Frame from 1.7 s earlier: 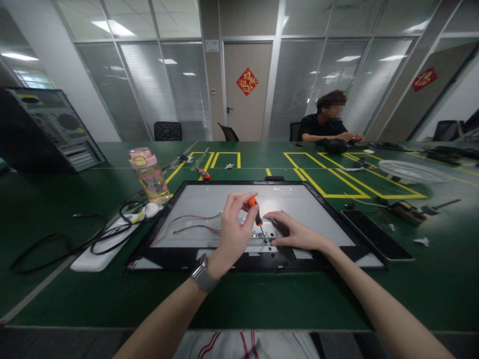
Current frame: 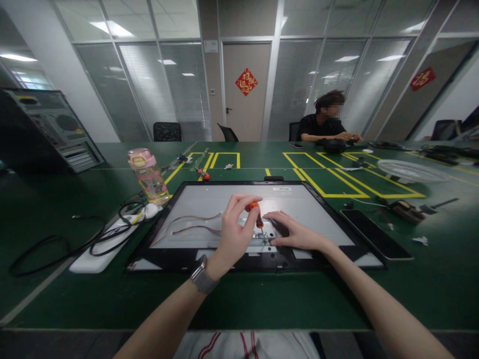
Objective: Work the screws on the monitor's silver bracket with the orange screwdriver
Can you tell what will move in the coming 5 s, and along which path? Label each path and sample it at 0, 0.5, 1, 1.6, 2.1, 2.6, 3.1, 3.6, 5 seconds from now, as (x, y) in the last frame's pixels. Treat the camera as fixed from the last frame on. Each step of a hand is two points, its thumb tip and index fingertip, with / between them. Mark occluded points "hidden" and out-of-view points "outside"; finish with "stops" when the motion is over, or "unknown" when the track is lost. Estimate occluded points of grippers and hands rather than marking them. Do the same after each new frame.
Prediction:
orange and black screwdriver: (259, 219) (259, 218) (258, 220) (257, 221) (259, 221) (268, 214) (264, 220) (263, 219) (259, 220)
left hand: (256, 208)/(262, 201) (257, 211)/(262, 195) (254, 207)/(259, 200) (253, 207)/(259, 199) (260, 209)/(263, 200) (269, 205)/(279, 199) (267, 205)/(270, 197) (259, 206)/(268, 196) (258, 204)/(262, 197)

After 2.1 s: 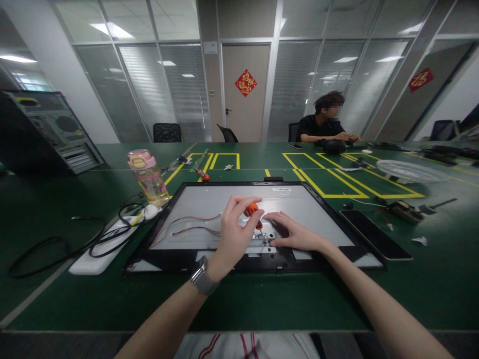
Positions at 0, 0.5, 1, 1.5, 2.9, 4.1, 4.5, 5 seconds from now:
orange and black screwdriver: (258, 222) (267, 215) (263, 221) (262, 220) (258, 221) (262, 218) stops
left hand: (259, 210)/(262, 201) (268, 206)/(278, 200) (266, 206)/(269, 198) (258, 207)/(267, 197) (257, 204)/(261, 198) (260, 209)/(268, 196) (260, 210)/(268, 196) (260, 209)/(267, 199)

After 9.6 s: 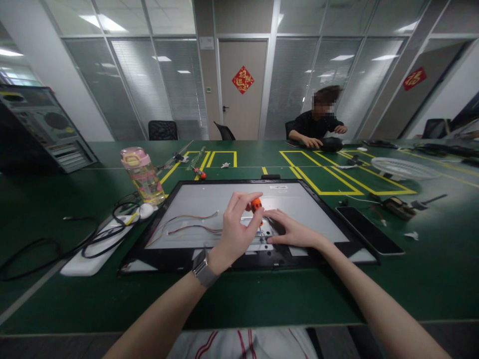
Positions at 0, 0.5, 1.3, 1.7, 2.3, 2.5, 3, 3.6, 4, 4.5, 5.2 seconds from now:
orange and black screwdriver: (260, 218) (257, 218) (221, 200) (221, 210) (226, 214) stops
left hand: (259, 208)/(263, 196) (260, 208)/(259, 198) (220, 189)/(212, 178) (223, 197)/(214, 187) (229, 204)/(224, 191) (231, 206)/(227, 192) (222, 204)/(226, 194) (225, 202)/(228, 192) (224, 202)/(229, 195) stops

